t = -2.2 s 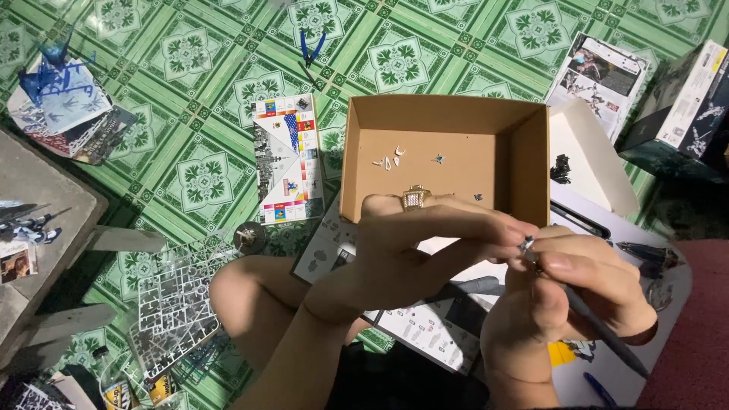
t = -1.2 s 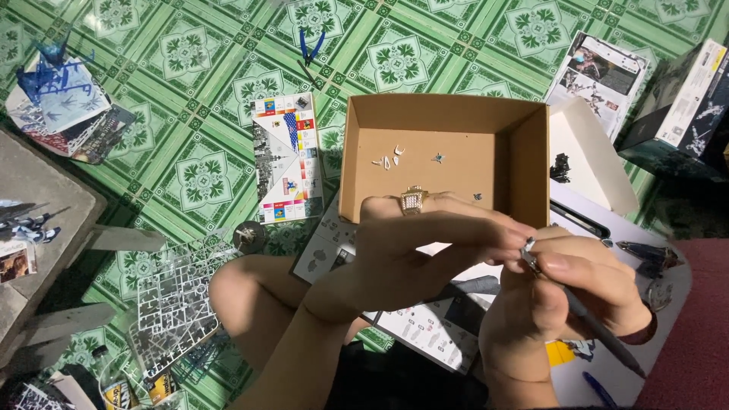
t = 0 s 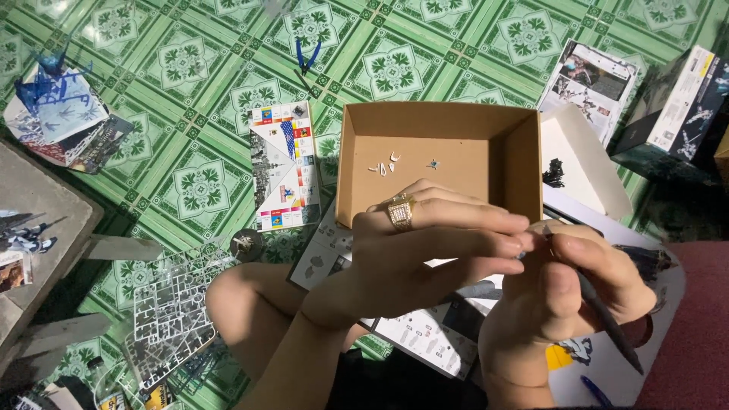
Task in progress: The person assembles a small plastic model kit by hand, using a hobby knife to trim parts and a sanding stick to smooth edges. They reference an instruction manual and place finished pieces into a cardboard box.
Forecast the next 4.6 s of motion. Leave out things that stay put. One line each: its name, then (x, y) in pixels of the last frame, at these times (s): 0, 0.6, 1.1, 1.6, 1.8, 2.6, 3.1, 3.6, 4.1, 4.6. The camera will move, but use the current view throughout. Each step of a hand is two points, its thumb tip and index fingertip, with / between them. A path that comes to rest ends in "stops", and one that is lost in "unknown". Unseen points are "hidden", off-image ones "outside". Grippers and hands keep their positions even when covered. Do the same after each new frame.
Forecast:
black hobby knife: (596, 303) (594, 322) (586, 321) (575, 316) (571, 315) (591, 318) (569, 324) (562, 327) (557, 324) (560, 318)
small white and dark model part: (522, 253) (513, 251) (515, 246) (515, 236) (515, 231) (507, 239) (508, 236) (508, 246) (504, 241) (514, 246)
left hand: (501, 268)/(496, 245) (501, 273)/(502, 247) (499, 264)/(507, 244) (496, 256)/(502, 235) (493, 250)/(499, 229) (497, 259)/(496, 235) (493, 255)/(492, 246) (497, 260)/(501, 256) (497, 260)/(494, 255) (509, 275)/(502, 268)
right hand: (571, 265)/(580, 243) (560, 287)/(579, 269) (548, 283)/(563, 265) (550, 269)/(556, 257) (543, 263)/(547, 250) (556, 272)/(576, 256) (532, 287)/(553, 266) (526, 287)/(544, 276) (518, 281)/(540, 262) (527, 262)/(553, 251)

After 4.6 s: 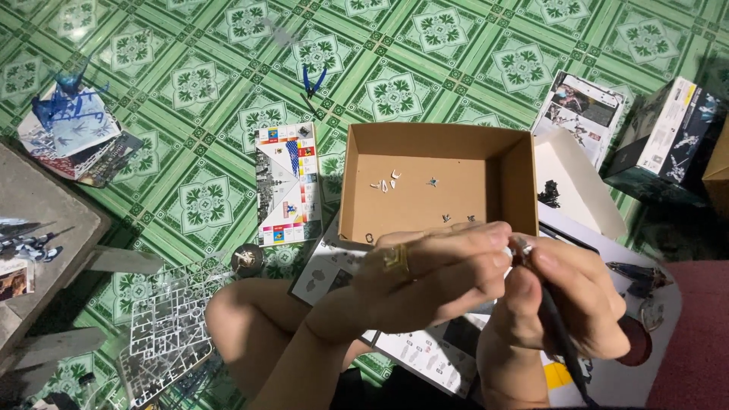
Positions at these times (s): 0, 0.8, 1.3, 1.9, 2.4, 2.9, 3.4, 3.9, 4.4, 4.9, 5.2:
black hobby knife: (554, 321) (587, 330) (580, 335) (585, 332) (582, 331) (587, 327) (586, 331) (587, 336) (574, 333) (558, 330) (558, 330)
small white and dark model part: (509, 249) (516, 262) (511, 266) (514, 267) (509, 267) (511, 268) (509, 276) (510, 273) (506, 267) stops
left hand: (504, 278)/(498, 267) (498, 275)/(495, 260) (493, 276)/(495, 258) (502, 288)/(499, 266) (494, 286)/(497, 263) (496, 285)/(499, 264) (492, 290)/(496, 268) (499, 290)/(496, 271) (489, 287)/(490, 264) (488, 283)/(485, 262) (491, 278)/(485, 261)
right hand: (522, 268)/(546, 258) (551, 292)/(553, 277) (551, 293)/(550, 285) (540, 297)/(552, 277) (540, 303)/(541, 279) (545, 297)/(542, 279) (545, 305)/(537, 284) (565, 310)/(554, 290) (542, 306)/(564, 283) (518, 302)/(541, 290) (526, 304)/(539, 287)

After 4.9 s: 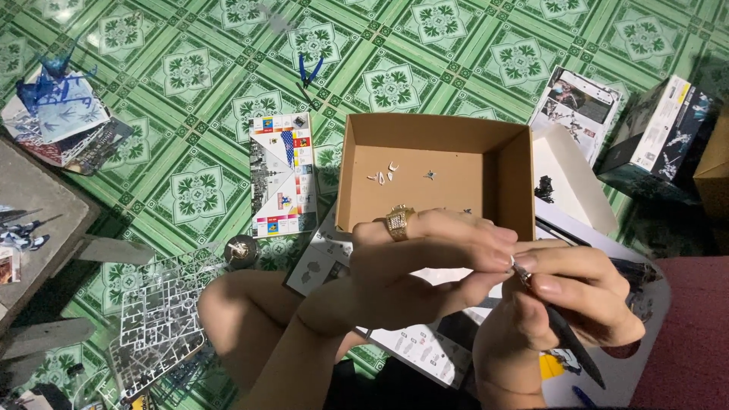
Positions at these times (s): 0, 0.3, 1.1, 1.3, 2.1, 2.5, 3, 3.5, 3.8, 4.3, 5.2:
black hobby knife: (562, 327) (563, 327) (566, 332) (566, 331) (581, 331) (578, 333) (652, 318) (535, 335) (502, 340) (490, 318) (490, 318)
small white and dark model part: (513, 261) (512, 258) (510, 262) (510, 261) (517, 257) (513, 260) (470, 277) (441, 288) (428, 293) (458, 331) (505, 357)
dark gray sanding stick: hidden hidden hidden hidden hidden hidden hidden hidden (469, 286) (469, 286) (487, 281)
left hand: (495, 280)/(495, 258) (498, 275)/(495, 257) (495, 277)/(495, 257) (496, 275)/(495, 259) (502, 278)/(501, 257) (495, 278)/(500, 254) (498, 268)/(505, 246) (474, 284)/(468, 258) (425, 303)/(423, 283) (449, 330)/(450, 322) (453, 292)/(453, 283)
right hand: (521, 299)/(545, 287) (530, 301)/(543, 284) (532, 301)/(541, 286) (533, 298)/(540, 284) (564, 297)/(569, 276) (553, 290)/(556, 271) (653, 289)/(629, 249) (486, 249)/(487, 243) (498, 275)/(499, 270) (459, 336)/(466, 326) (511, 358)/(508, 349)

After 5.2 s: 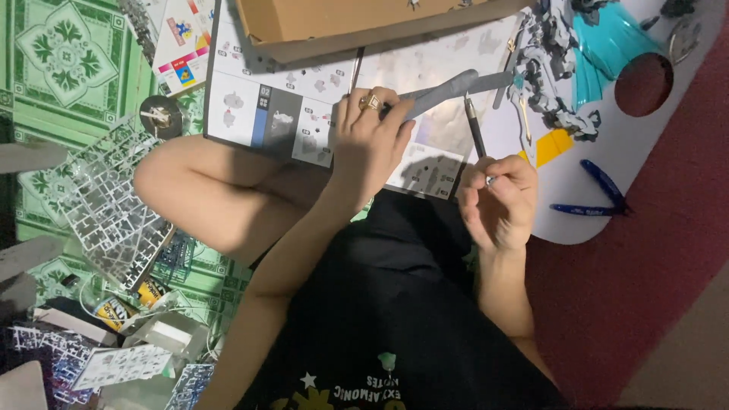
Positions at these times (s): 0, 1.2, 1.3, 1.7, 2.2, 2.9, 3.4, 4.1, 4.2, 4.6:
small white and dark model part: (491, 180) (459, 180) (459, 186) (453, 198) (479, 188) (485, 185) (470, 196) (467, 194) (504, 177) (494, 177)
dark gray sanding stick: (456, 89) (452, 144) (443, 147) (440, 158) (460, 150) (468, 131) (471, 130) (480, 141) (463, 123) (416, 77)
left hand: (415, 116)/(412, 103) (427, 204)/(426, 172) (428, 208)/(427, 177) (413, 218)/(410, 189) (427, 209)/(419, 175) (444, 205)/(431, 174) (438, 205)/(431, 176) (439, 208)/(435, 178) (406, 179)/(418, 150) (397, 127)/(393, 100)
right hand: (499, 178)/(494, 170) (457, 187)/(469, 181) (454, 193)/(466, 188) (453, 204)/(461, 195) (487, 196)/(492, 184) (492, 190)/(496, 184) (468, 202)/(486, 203) (462, 200)/(481, 200) (508, 176)/(515, 174) (501, 175)/(501, 171)

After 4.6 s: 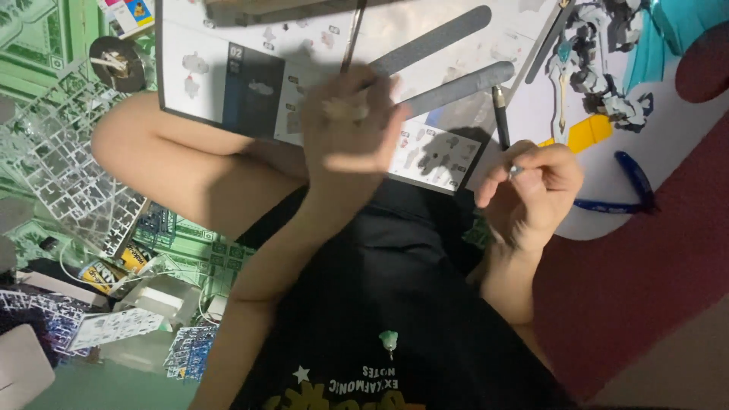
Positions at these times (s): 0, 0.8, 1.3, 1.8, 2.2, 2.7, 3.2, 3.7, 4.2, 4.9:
small white and dark model part: (515, 171) (502, 194) (490, 206) (495, 198) (513, 203) (537, 210) (521, 217) (484, 222) (487, 232) (479, 239)
dark gray sanding stick: (424, 47) (403, 45) stops
light gray sanding stick: (447, 93) (523, 170) (503, 177) (493, 176) (480, 183) (396, 101) (373, 99) stops
left hand: (398, 107)/(394, 76) (431, 225)/(432, 194) (420, 236)/(417, 204) (415, 242)/(427, 205) (417, 232)/(434, 211) (396, 112)/(403, 92) (432, 164)/(432, 160) (460, 236)/(460, 229) (467, 274)/(460, 243) (460, 255)/(464, 245)
right hand: (523, 168)/(524, 164) (492, 197)/(512, 195) (478, 211)/(497, 215) (483, 210)/(498, 212) (491, 216)/(502, 206) (539, 216)/(539, 207) (523, 226)/(518, 215) (479, 230)/(507, 212) (481, 233)/(513, 226) (489, 244)/(513, 237)

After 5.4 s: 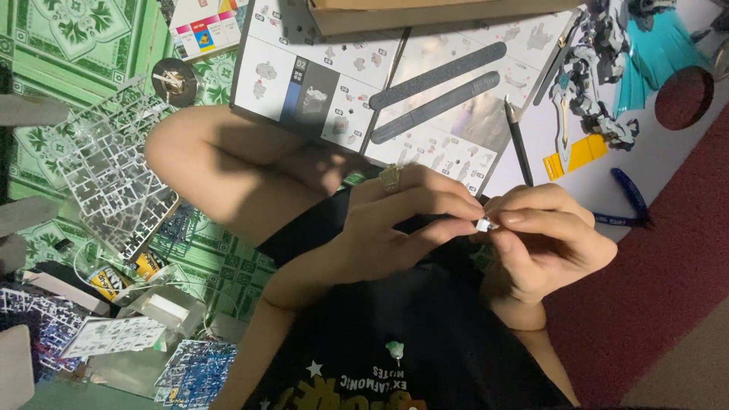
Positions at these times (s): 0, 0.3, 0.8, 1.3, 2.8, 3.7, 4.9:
small white and dark model part: (483, 225) (484, 231) (491, 236) (486, 224) outside stops
left hand: (470, 225)/(472, 218) (469, 233)/(472, 225) (485, 241)/(484, 238) (485, 233)/(483, 217) (380, 198)/(379, 191) (299, 233)/(296, 223) (295, 235)/(291, 221)
right hand: (494, 232)/(513, 215) (488, 236)/(500, 224) (497, 242)/(517, 230) (495, 236)/(508, 224) (532, 18)/(529, 15) (386, 65)/(351, 66) outside

